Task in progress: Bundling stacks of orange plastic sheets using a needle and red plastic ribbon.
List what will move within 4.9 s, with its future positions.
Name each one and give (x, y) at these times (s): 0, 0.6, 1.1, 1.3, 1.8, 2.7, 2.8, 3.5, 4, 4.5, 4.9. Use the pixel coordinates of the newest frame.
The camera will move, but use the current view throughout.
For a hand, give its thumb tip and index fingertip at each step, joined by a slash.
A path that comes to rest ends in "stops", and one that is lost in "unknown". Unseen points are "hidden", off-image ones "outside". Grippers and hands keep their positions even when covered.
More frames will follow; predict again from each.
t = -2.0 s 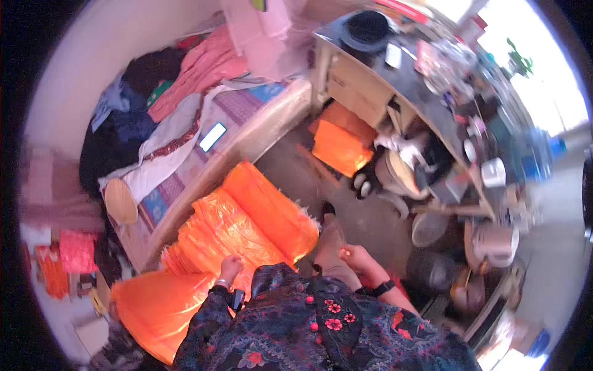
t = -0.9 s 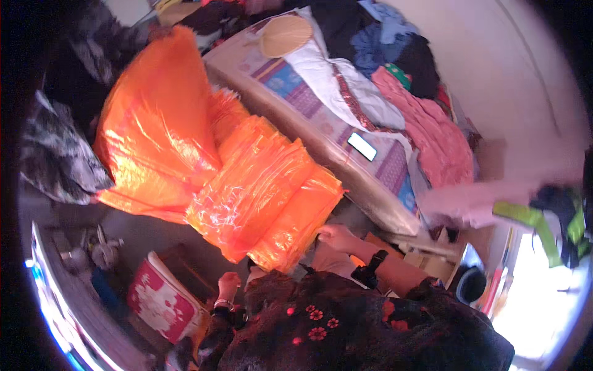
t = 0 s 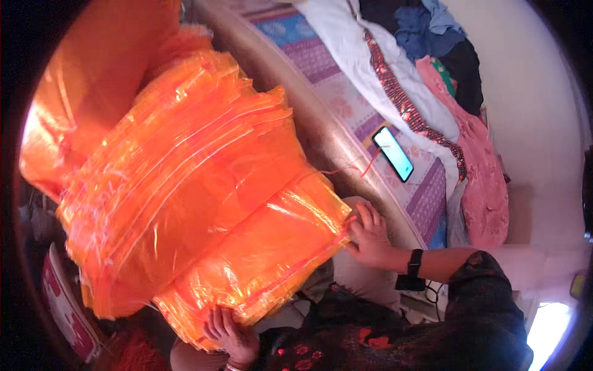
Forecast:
long metal needle: hidden hidden hidden hidden hidden (290, 293) (281, 296) (288, 289) (293, 284) (287, 280) (287, 274)
left hand: (238, 325)/(223, 309) (231, 312)/(219, 299) (244, 319)/(224, 315) (243, 333)/(230, 331) (242, 321)/(242, 319) (207, 366)/(196, 363) (203, 363)/(192, 359) (199, 354)/(186, 344) outside (252, 366)/(251, 366) outside/(292, 370)
right hand: (350, 243)/(353, 222) (404, 197)/(405, 189) (419, 169)/(419, 164) (419, 182)/(416, 174) (388, 220)/(395, 220) (302, 293)/(299, 297) (294, 299)/(284, 301) (273, 280)/(269, 285) (301, 282)/(296, 288) (296, 279)/(294, 284) (298, 273)/(296, 277)

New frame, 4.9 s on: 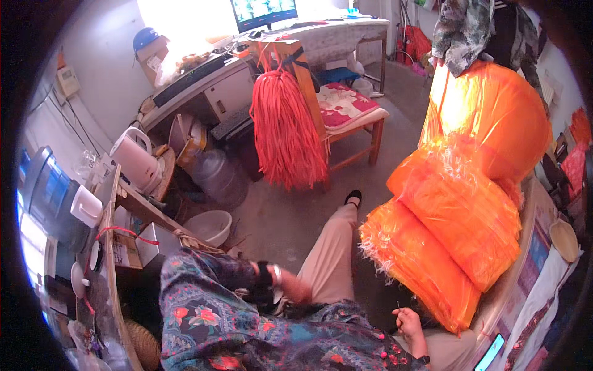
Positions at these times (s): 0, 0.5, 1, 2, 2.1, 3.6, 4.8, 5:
long metal needle: (398, 306) (400, 308) (405, 312) hidden hidden (419, 281) (417, 293) (432, 293)
red plastic ribbon strand: hidden hidden hidden (353, 183) (351, 188) (345, 250) (337, 245) (368, 291)
left hand: (296, 302)/(298, 303) (315, 195)/(315, 196) (283, 100)/(278, 93) (398, 251)/(398, 255) (395, 250)/(395, 253) (416, 277)/(418, 281) (393, 274)/(395, 282) (386, 254)/(391, 257)
right hand: (399, 314)/(394, 313) (399, 315)/(395, 315) (404, 319)/(401, 316) (407, 275)/(401, 270) (407, 273)/(403, 268) (416, 292)/(412, 285) (420, 305)/(417, 293) (416, 299)/(403, 303)

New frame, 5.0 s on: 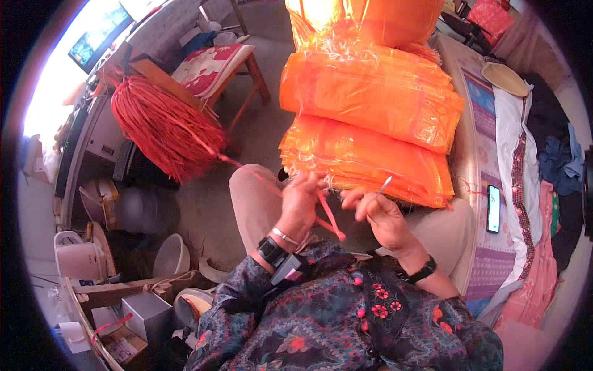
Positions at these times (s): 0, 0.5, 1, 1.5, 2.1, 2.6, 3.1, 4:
long metal needle: (385, 185) (430, 201) (453, 211) (456, 208) (435, 179) (421, 141) (429, 157) (440, 157)
red plastic ribbon strand: (320, 221) (397, 235) (434, 240) (432, 235) (455, 223) (425, 218) (437, 223) (430, 218)
single orange plastic sheet: (371, 98) (371, 98) (371, 104) (370, 136) (371, 155) (354, 156) (364, 162) (365, 161)
left hand: (314, 174)/(322, 173) (333, 208)/(335, 209) (375, 103)/(378, 93) (369, 162)/(376, 156) (406, 192)/(418, 180) (393, 198)/(394, 192) (413, 194)/(417, 178) (300, 156)/(294, 159)
right hand: (371, 201)/(362, 211) (484, 233)/(482, 230) (456, 224)/(456, 219) (458, 219)/(457, 214) (434, 183)/(433, 186) (420, 158)/(418, 155) (440, 168)/(435, 165) (440, 168)/(441, 167)

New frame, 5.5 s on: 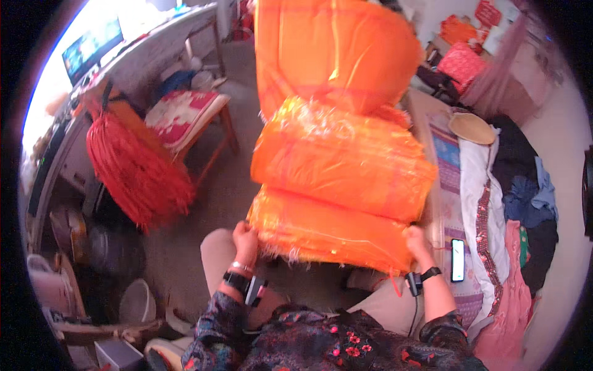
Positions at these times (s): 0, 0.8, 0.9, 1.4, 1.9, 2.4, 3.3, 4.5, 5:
long metal needle: hidden hidden hidden hidden (388, 250) (391, 247) (401, 247) (384, 239) (376, 244)
red plastic ribbon strand: (397, 285) (400, 283) (401, 283) (404, 281) (424, 276) (426, 276) (426, 280) hidden hidden
single orange plastic sheet: (332, 227) (338, 235) (341, 231) (345, 231) (351, 232) (352, 232) (347, 231) (355, 231) (348, 228)
left hand: (256, 229)/(254, 229) (266, 238)/(266, 236) (267, 229)/(265, 228) (351, 248)/(357, 238) (357, 250)/(356, 247) (376, 249)/(374, 247) (386, 246)/(382, 247) (382, 251)/(385, 245) (353, 244)/(356, 239)
right hand: (405, 234)/(407, 238) (383, 272)/(387, 271) (386, 270)/(388, 268) (417, 258)/(419, 256) (391, 260)/(395, 255) (398, 255)/(398, 253) (406, 257)/(410, 248) (384, 243)/(381, 231) (392, 250)/(385, 240)

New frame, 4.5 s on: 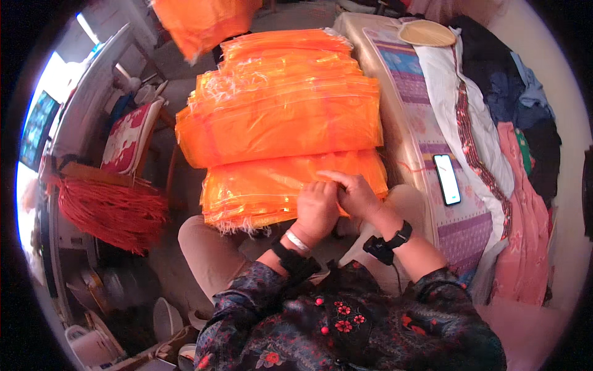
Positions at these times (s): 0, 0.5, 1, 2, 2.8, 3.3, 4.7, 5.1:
long metal needle: (332, 183) (325, 190) (290, 171) hidden (256, 172) (254, 181) hidden (262, 163)
single orange plastic sheet: (295, 185) (287, 185) (275, 184) (276, 183) (266, 173) (259, 186) (258, 183) (263, 177)
left hand: (334, 196)/(335, 188) (298, 200)/(299, 194) (262, 191)/(261, 186) (237, 191)/(238, 183) (240, 192)/(233, 192) (240, 188)/(239, 177) (263, 174)/(257, 162) (281, 174)/(271, 173)
right hand: (334, 187)/(324, 175) (347, 192)/(334, 183) (315, 177)/(301, 172) (285, 174)/(279, 171) (271, 156)/(266, 158) (273, 170)/(267, 174) (275, 162)/(259, 166) (278, 144)/(267, 153)

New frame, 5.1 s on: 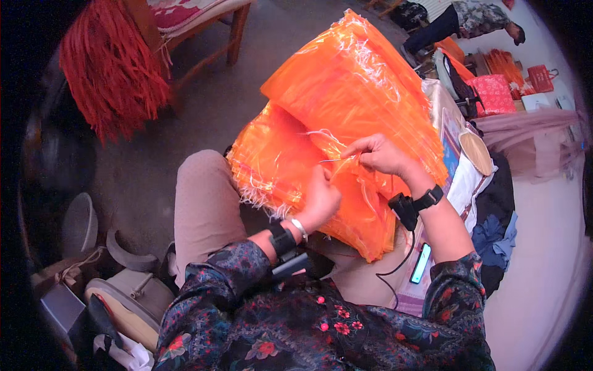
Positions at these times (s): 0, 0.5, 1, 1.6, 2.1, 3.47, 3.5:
single orange plastic sheet: (320, 172) (319, 175) (327, 176) (323, 172) (324, 163) (334, 187) (333, 188)
left hand: (336, 182)/(329, 173) (321, 166)/(323, 164) (340, 205)/(352, 192) (326, 187)/(323, 189) (321, 176)/(323, 176) (331, 155)/(328, 153) (328, 157)/(325, 154)
right hand: (362, 161)/(345, 157) (349, 165)/(333, 165) (358, 164)/(339, 160) (366, 154)/(359, 152) (360, 152)/(356, 151) (339, 227)/(336, 228) (334, 236)/(332, 237)

